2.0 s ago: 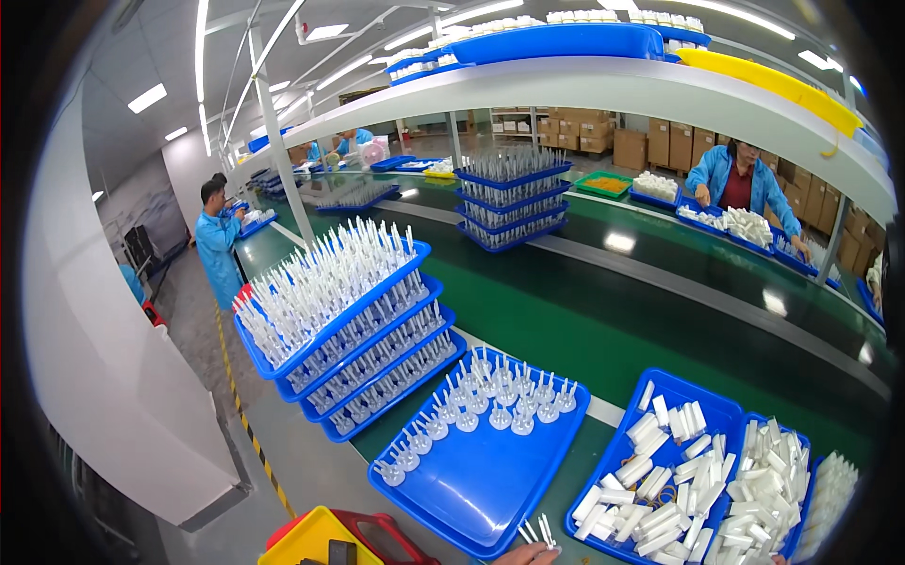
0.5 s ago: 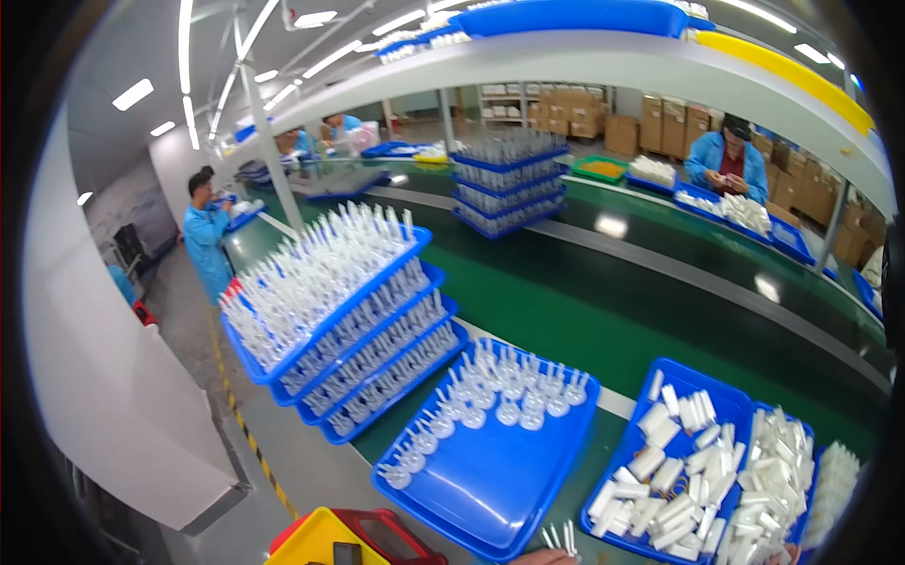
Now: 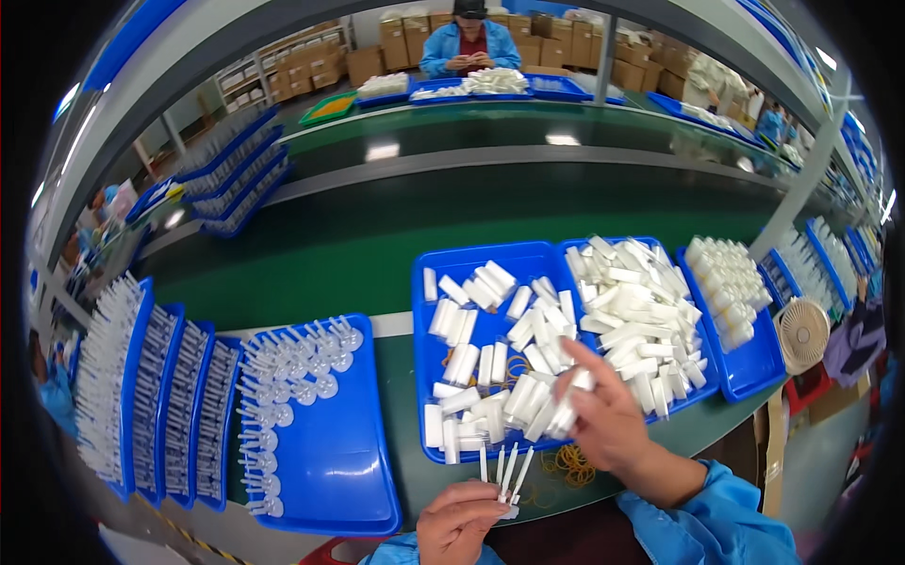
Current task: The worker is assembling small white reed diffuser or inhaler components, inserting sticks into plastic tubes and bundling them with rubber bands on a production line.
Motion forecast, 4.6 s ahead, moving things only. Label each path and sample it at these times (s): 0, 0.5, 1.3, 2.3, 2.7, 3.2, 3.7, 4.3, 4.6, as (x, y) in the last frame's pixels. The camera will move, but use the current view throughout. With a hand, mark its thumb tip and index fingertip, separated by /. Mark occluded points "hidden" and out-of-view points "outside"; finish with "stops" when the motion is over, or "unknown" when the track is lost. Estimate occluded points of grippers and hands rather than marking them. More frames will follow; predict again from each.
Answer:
clear pronged plastic base: (505, 492) (511, 499) (526, 500) (510, 524) (428, 514) (433, 508) (449, 501) (510, 481) (506, 483)
white plastic tube: (570, 404) (583, 409) (567, 449) (549, 501) (427, 482) (441, 474) (461, 467) (534, 463) (531, 464)
white plastic tube: hidden hidden hidden hidden hidden hidden (460, 386) (525, 414) (525, 419)
left hand: (499, 511)/(503, 508) (502, 514)/(507, 510) (517, 513)/(522, 508) (511, 535)/(504, 524) (429, 518)/(407, 512) (425, 514)/(406, 498) (449, 508)/(439, 496) (510, 501)/(523, 500) (511, 499)/(519, 493)
right hand: (575, 399)/(566, 344) (576, 406)/(588, 351) (558, 452)/(563, 441) (540, 515)/(543, 503) (488, 464)/(462, 409) (499, 385)/(478, 370) (479, 396)/(465, 388) (495, 386)/(488, 387) (510, 389)/(509, 402)

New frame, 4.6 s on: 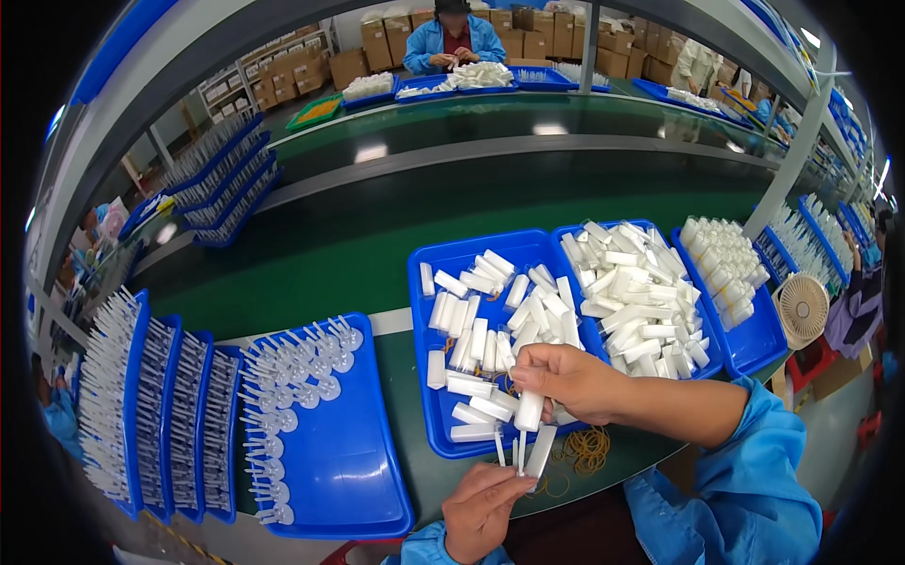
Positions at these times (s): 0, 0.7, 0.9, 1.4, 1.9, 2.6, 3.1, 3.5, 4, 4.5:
clear pronged plastic base: (516, 472) (520, 496) (508, 500) (481, 488) (502, 477) (509, 483) hidden hidden hidden hidden
white plastic tube: (540, 451) (541, 480) (527, 472) (495, 453) (527, 451) (533, 467) hidden hidden hidden hidden
white plastic tube: (530, 405) (534, 465) (519, 482) (488, 453) (510, 450) (513, 461) hidden hidden hidden hidden
white plastic tube: hidden hidden hidden (476, 374) (513, 399) (524, 430) hidden hidden hidden hidden
left hand: (523, 488)/(530, 481) (518, 496)/(506, 491) (507, 506)/(497, 500) (487, 497)/(480, 488) (509, 484)/(510, 480) (511, 494)/(514, 493) (503, 507)/(485, 490) (480, 495)/(465, 489) (463, 489)/(445, 482) (447, 503)/(429, 499)
right hand: (514, 376)/(513, 389) (524, 459)/(525, 456) (507, 463)/(503, 458) (481, 385)/(472, 371) (504, 390)/(490, 382) (513, 415)/(518, 412) (497, 474)/(489, 464) outside (574, 493)/(566, 484) (562, 490)/(557, 481)

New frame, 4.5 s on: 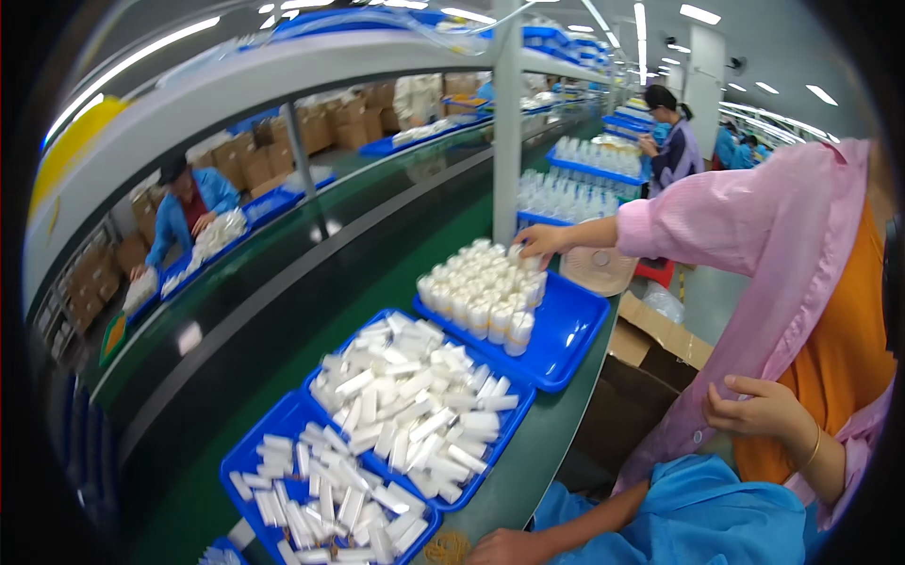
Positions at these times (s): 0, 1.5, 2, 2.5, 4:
white plastic tube: hidden (393, 532) (408, 539) (429, 548) hidden
right hand: outside (385, 537)/(369, 528) (399, 534)/(390, 529) (415, 543)/(418, 535) (436, 564)/(428, 564)

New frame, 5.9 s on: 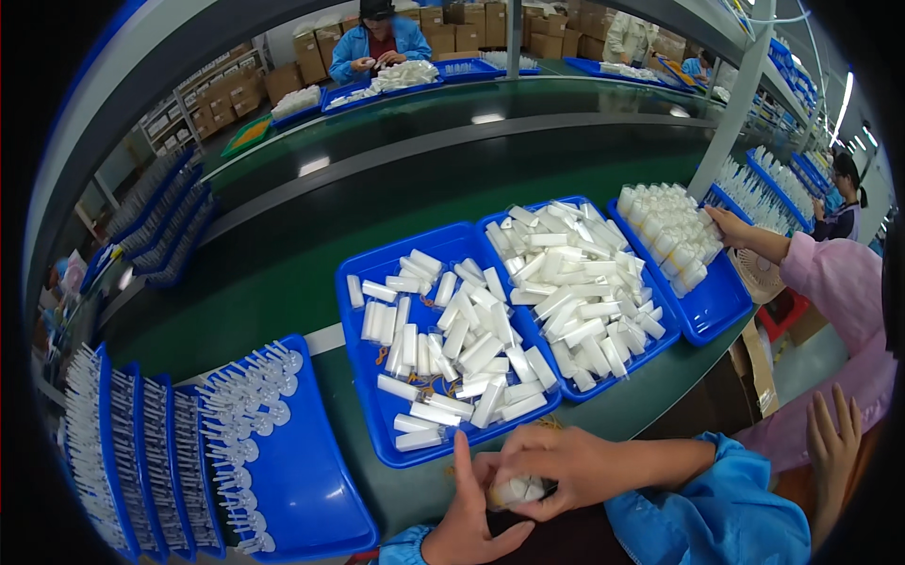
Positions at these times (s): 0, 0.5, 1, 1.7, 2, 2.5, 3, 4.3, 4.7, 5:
clear pronged plastic base: (516, 490) (536, 492) (607, 425) (648, 389) (727, 312) (723, 279) (716, 295) hidden hidden hidden
clear pronged plastic base: hidden hidden hidden hidden hidden hidden (235, 457) (486, 468) (485, 480) (461, 507)
white plastic tube: hidden hidden hidden hidden hidden hidden hidden (500, 405) (503, 436) (460, 485)
left hand: (535, 520)/(480, 434) (554, 542)/(479, 439) (447, 537)/(434, 500) (303, 488)/(278, 453) (287, 457)/(268, 430) (262, 426)/(245, 408) (240, 470)/(234, 466) (493, 488)/(495, 483) (492, 505)/(493, 502) (461, 508)/(439, 502)
right hand: (519, 506)/(503, 483) (537, 521)/(533, 511) (587, 443)/(596, 436) (653, 390)/(664, 374) (740, 291)/(753, 266) (725, 257)/(735, 255) (713, 268)/(726, 257) (482, 382)/(482, 387) (492, 416)/(499, 418) (442, 458)/(437, 458)

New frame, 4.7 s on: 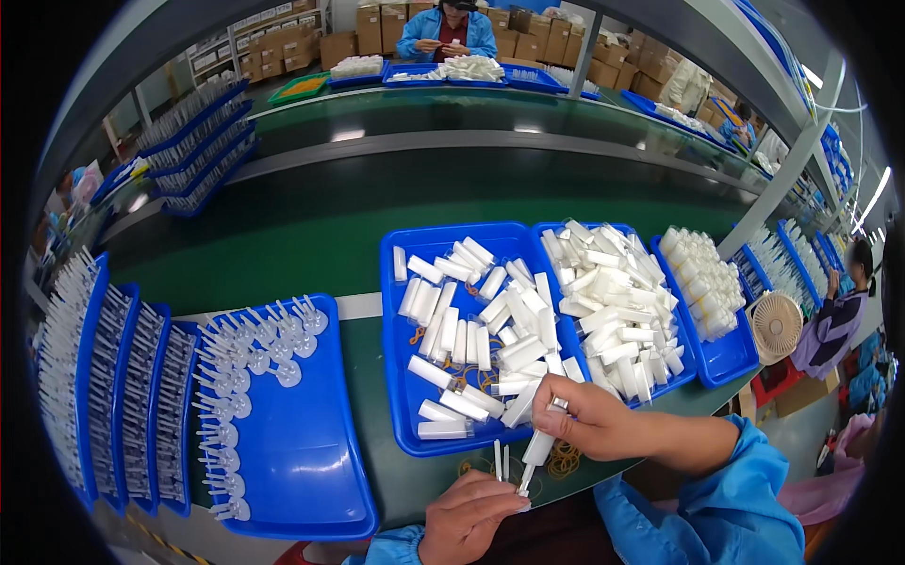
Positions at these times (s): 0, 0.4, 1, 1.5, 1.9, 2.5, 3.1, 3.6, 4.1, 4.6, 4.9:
clear pronged plastic base: (513, 480) (479, 506) (460, 484) (487, 492) (508, 496) (467, 497) (479, 486) (509, 485) (516, 484) (503, 497) (465, 473)
white plastic tube: (543, 438) (492, 482) (477, 455) (510, 470) (529, 493) (481, 467) (504, 458) (538, 460) (544, 460) (521, 478) (484, 433)
white plastic tube: hidden hidden (462, 387) (505, 431) (527, 480) (474, 459) (482, 454) (514, 453) (518, 455) hidden hidden
white plastic tube: hidden hidden hidden hidden hidden hidden (479, 347) (525, 395) (543, 411) (510, 461) (461, 432)
left hand: (516, 507)/(519, 503) (477, 506)/(458, 498) (468, 495)/(466, 489) (494, 501)/(495, 494) (509, 524)/(521, 522) (475, 503)/(464, 495) (485, 495)/(482, 486) (513, 492)/(512, 487) (505, 491)/(522, 483) (506, 498)/(489, 486) (470, 482)/(454, 473)
right hand: (539, 416)/(540, 420) (481, 452)/(469, 451) (472, 393)/(449, 386) (519, 447)/(491, 441) (545, 485)/(523, 479) (480, 439)/(451, 422) (466, 354)/(464, 332) (510, 382)/(505, 374) (533, 407)/(533, 398) (501, 467)/(504, 457) (451, 362)/(433, 348)

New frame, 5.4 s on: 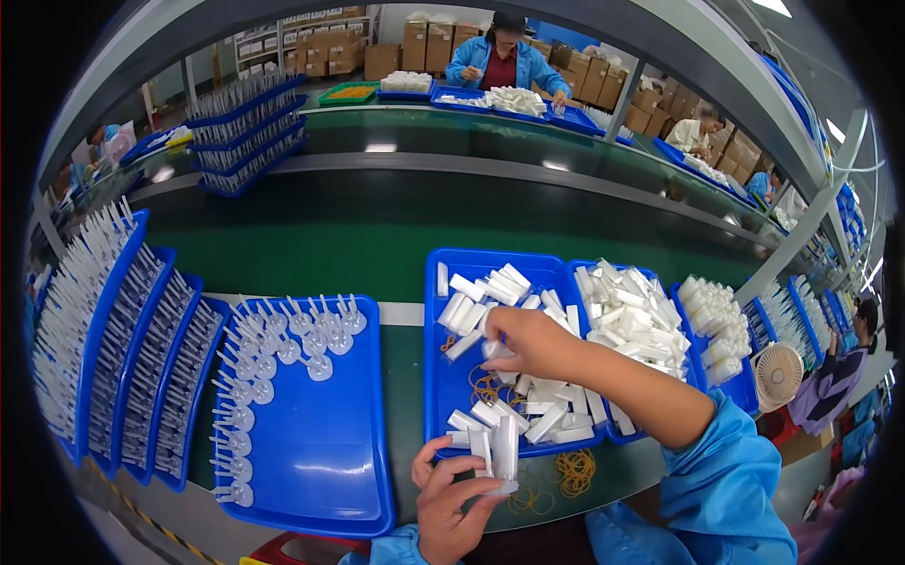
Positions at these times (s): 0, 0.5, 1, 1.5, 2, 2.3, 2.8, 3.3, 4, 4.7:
clear pronged plastic base: (499, 486) (534, 485) (538, 487) (552, 515) (546, 540) (542, 543) (495, 541) (501, 508) (509, 499) (551, 506)
white plastic tube: (511, 449) (550, 446) (556, 452) (579, 482) hidden hidden hidden hidden hidden hidden
white plastic tube: (481, 452) (517, 444) (523, 448) (545, 481) hidden hidden hidden hidden hidden hidden
white plastic tube: (496, 347) (540, 394) (548, 407) (570, 461) hidden hidden hidden hidden hidden hidden
yellow rubber band: hidden hidden hidden hidden hidden hidden hidden (541, 499) (538, 503) (561, 504)
left hand: (505, 491)/(496, 483) (534, 492)/(530, 484) (536, 493)/(533, 484) (555, 523)/(546, 507) (543, 544)/(558, 477) (560, 563)/(558, 522) (530, 557)/(517, 546) (542, 522)/(530, 506) (534, 507)/(468, 434) (547, 521)/(534, 460)
right hand: (493, 366)/(498, 339) (522, 382)/(518, 380) (535, 384)/(532, 391) (561, 448)/(557, 448) (568, 541)/(551, 523) outside/(521, 546) (556, 475)/(550, 471) (550, 492)/(543, 484) outside (549, 522)/(547, 487)

